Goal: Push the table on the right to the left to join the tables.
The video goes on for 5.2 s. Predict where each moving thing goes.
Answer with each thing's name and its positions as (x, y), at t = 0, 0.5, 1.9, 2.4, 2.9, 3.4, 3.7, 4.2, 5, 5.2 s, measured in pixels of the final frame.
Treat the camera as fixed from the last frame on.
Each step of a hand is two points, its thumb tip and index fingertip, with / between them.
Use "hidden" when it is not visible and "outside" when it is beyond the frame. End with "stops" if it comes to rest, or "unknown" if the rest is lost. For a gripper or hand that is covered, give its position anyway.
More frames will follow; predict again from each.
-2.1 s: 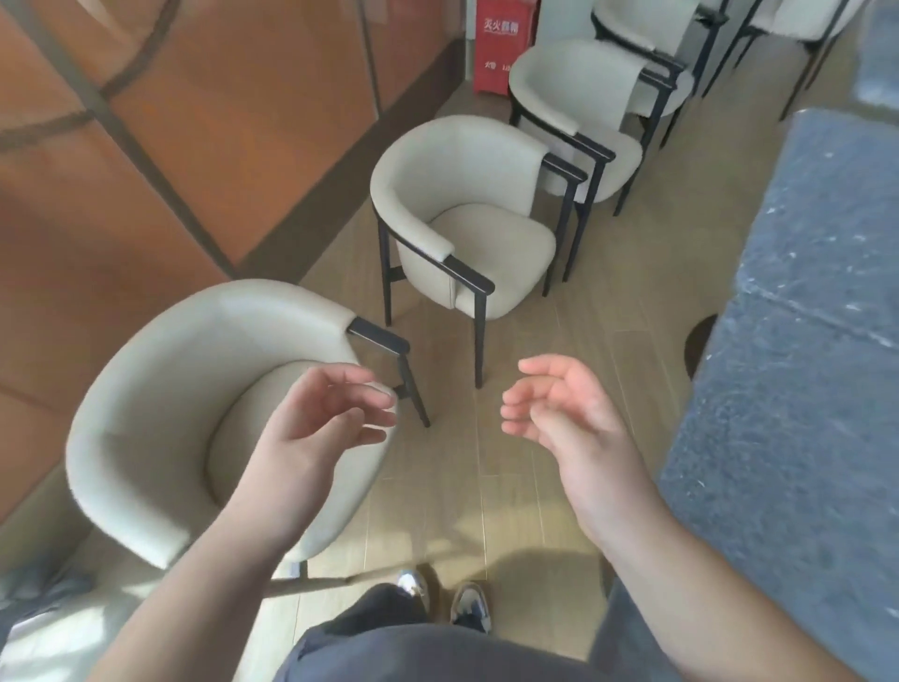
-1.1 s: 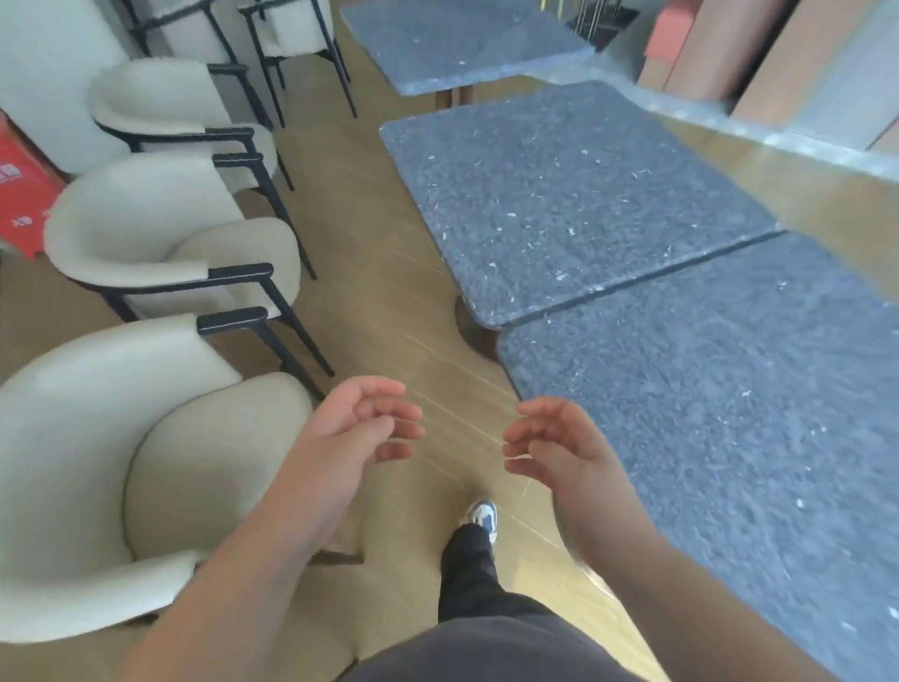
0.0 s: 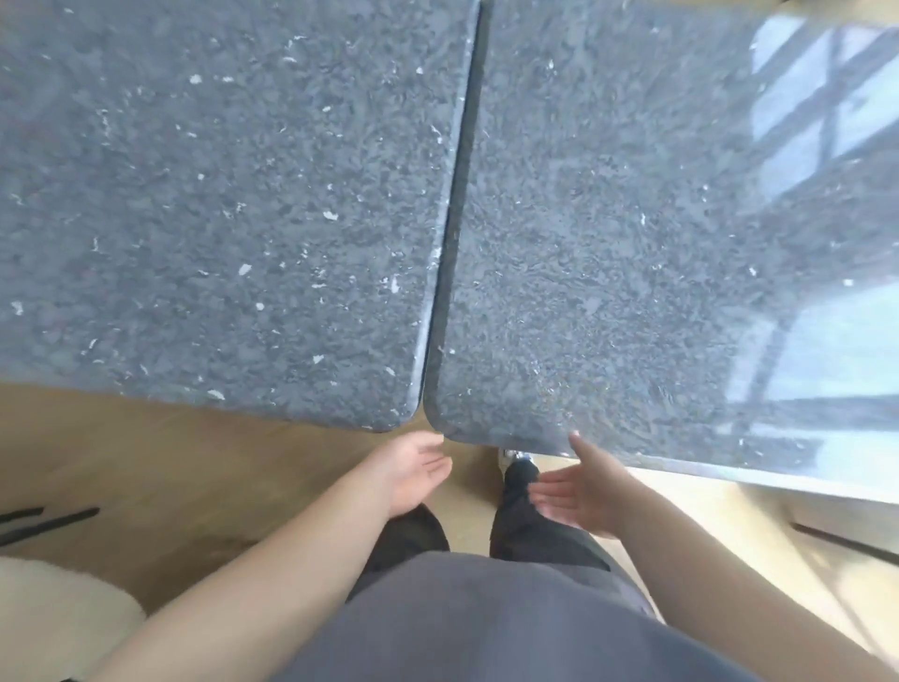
square dark gray speckled table: (674, 225) (695, 213) (726, 298) (709, 315) (728, 279) (706, 350) stops
left hand: (442, 444)/(442, 451) (476, 391)/(482, 404) (473, 398)/(484, 408) (471, 406)/(478, 416) (472, 410)/(477, 428) (360, 434)/(377, 426) (313, 429)/(326, 418) (245, 338)/(254, 322) (32, 157)/(59, 89) (224, 209)/(264, 159)
right hand: (562, 437)/(537, 485) (596, 413)/(593, 419) (633, 422)/(603, 431) (627, 430)/(603, 439) (628, 439)/(602, 435) (587, 437)/(583, 437) (516, 431)/(511, 435) (503, 346)/(499, 322) (836, 237)/(894, 132) outside

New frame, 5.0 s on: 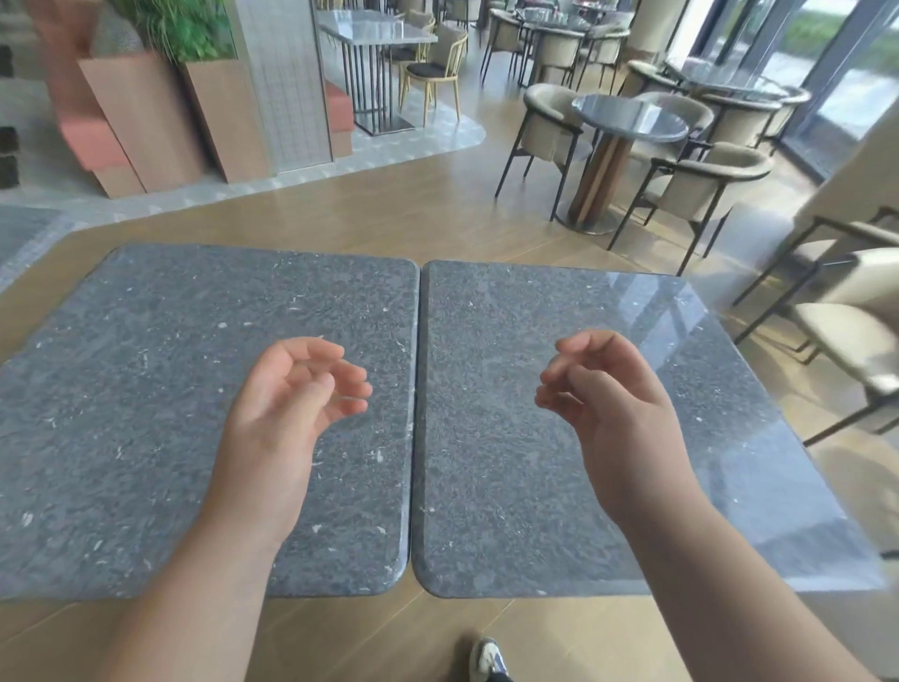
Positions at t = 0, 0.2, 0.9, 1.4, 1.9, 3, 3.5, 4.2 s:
left hand: (325, 379)/(343, 359) (381, 389)/(399, 372) outside outside outside outside (822, 189)/(828, 176) (829, 134)/(830, 123)
right hand: (567, 378)/(559, 355) (611, 406)/(599, 381) outside outside outside outside (851, 166)/(856, 156) (781, 115)/(788, 106)

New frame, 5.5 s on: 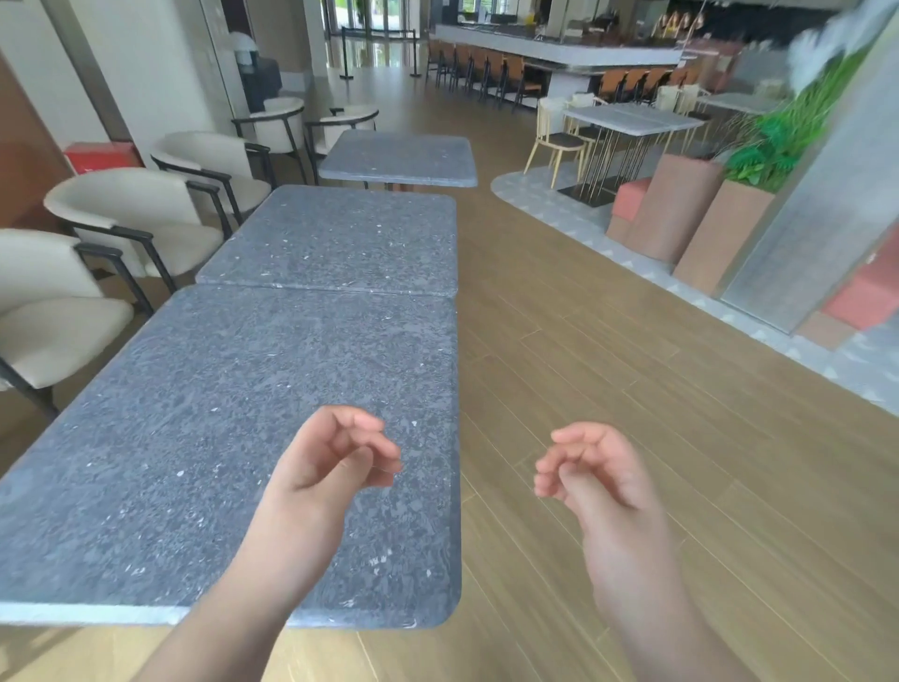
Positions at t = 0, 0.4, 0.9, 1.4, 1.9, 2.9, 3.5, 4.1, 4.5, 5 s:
square dark gray speckled table: (402, 155) (402, 155) (402, 155) (402, 155) (402, 155) (402, 155) (402, 155) (423, 157) (420, 158) (418, 163)
left hand: (357, 452)/(377, 435) (511, 373)/(528, 361) (571, 305)/(583, 291) (562, 199)/(571, 189) (564, 160)/(566, 152) (489, 143)/(491, 137) (480, 170)/(478, 168) (462, 182)/(465, 189) stops
right hand: (565, 466)/(552, 445) (648, 388)/(642, 366) (666, 280)/(660, 267) (617, 199)/(610, 187) (606, 166)/(604, 153) (520, 129)/(516, 124) (484, 162)/(482, 165) (463, 176)/(469, 188) stops

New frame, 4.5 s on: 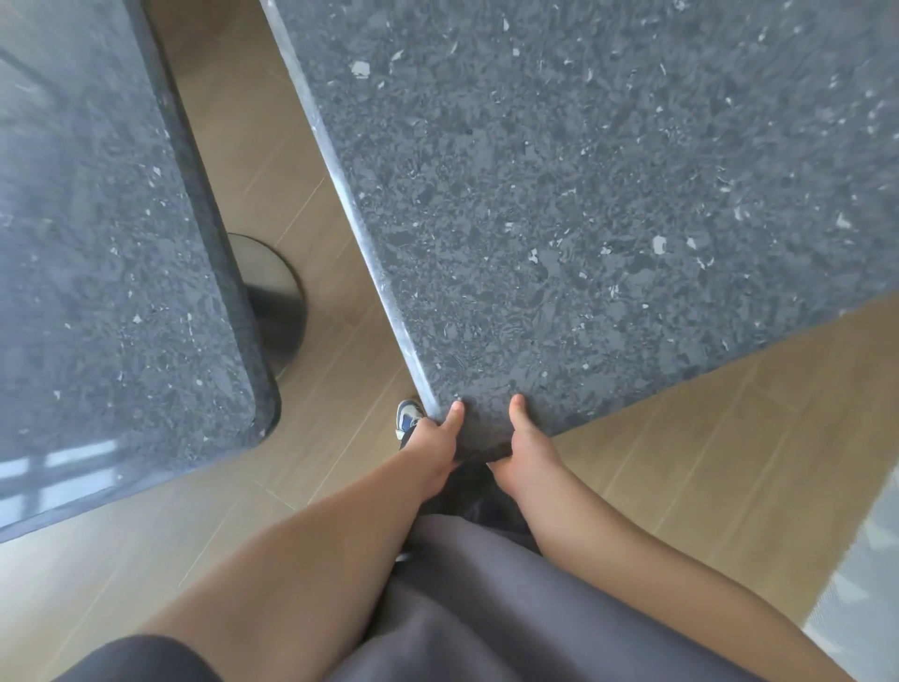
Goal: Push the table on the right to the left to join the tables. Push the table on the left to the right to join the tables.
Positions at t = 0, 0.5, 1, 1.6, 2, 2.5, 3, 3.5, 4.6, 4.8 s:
square dark gray speckled table: (604, 155) (602, 154) (573, 160) (559, 155) (549, 129) stops
left hand: (462, 402)/(461, 416) (462, 401)/(460, 417) (387, 385)/(387, 398) (334, 364)/(335, 387) (327, 381)/(341, 362) outside outside outside unknown
right hand: (507, 391)/(497, 413) (510, 390)/(500, 407) (435, 380)/(429, 400) (380, 368)/(370, 384) (440, 390)/(435, 388) outside outside outside unknown

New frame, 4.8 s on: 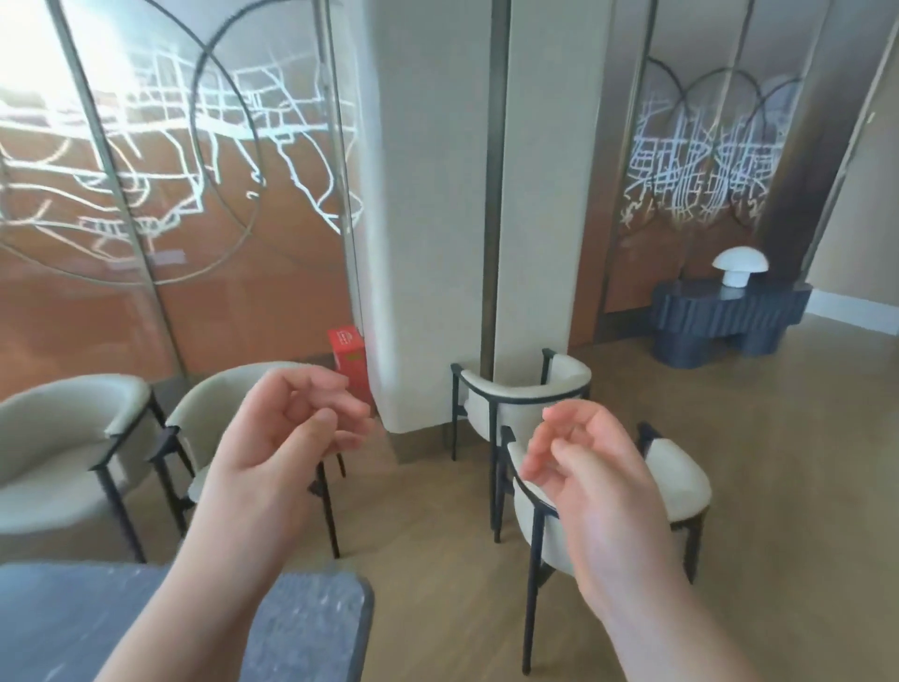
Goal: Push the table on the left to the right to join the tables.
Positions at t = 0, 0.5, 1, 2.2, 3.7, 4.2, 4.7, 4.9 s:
square dark gray speckled table: (91, 626) (91, 626) (91, 626) (91, 626) (91, 626) (91, 626) outside outside
left hand: (322, 417)/(344, 391) (430, 288)/(444, 271) (404, 266)/(413, 251) (250, 250)/(252, 239) outside outside (85, 568)/(88, 574) (73, 584)/(76, 588)
right hand: (552, 454)/(538, 429) (549, 293)/(543, 280) (497, 269)/(494, 252) (296, 238)/(291, 230) outside outside outside outside

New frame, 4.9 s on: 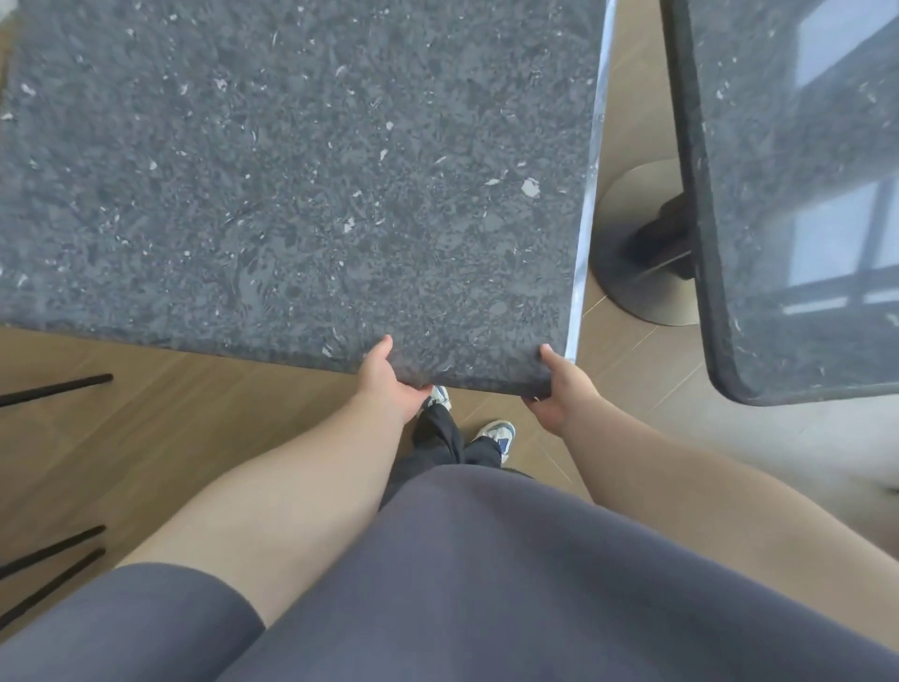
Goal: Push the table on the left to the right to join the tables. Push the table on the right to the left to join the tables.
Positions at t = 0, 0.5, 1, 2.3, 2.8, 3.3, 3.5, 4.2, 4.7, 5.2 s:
square dark gray speckled table: (316, 141) (312, 131) (313, 150) (365, 98) (359, 103) (357, 86) (379, 104) stops
left hand: (399, 334)/(410, 344) (398, 331)/(404, 336) (401, 330)/(408, 339) (528, 275)/(545, 284) (527, 273)/(534, 290) (514, 316)/(525, 321) (463, 336)/(478, 334) outside outside outside
right hand: (534, 344)/(537, 359) (534, 348)/(511, 361) (548, 336)/(515, 358) (666, 242)/(642, 271) (667, 241)/(641, 270) (653, 288)/(633, 295) (622, 310)/(611, 313) (66, 311)/(37, 284) outside outside

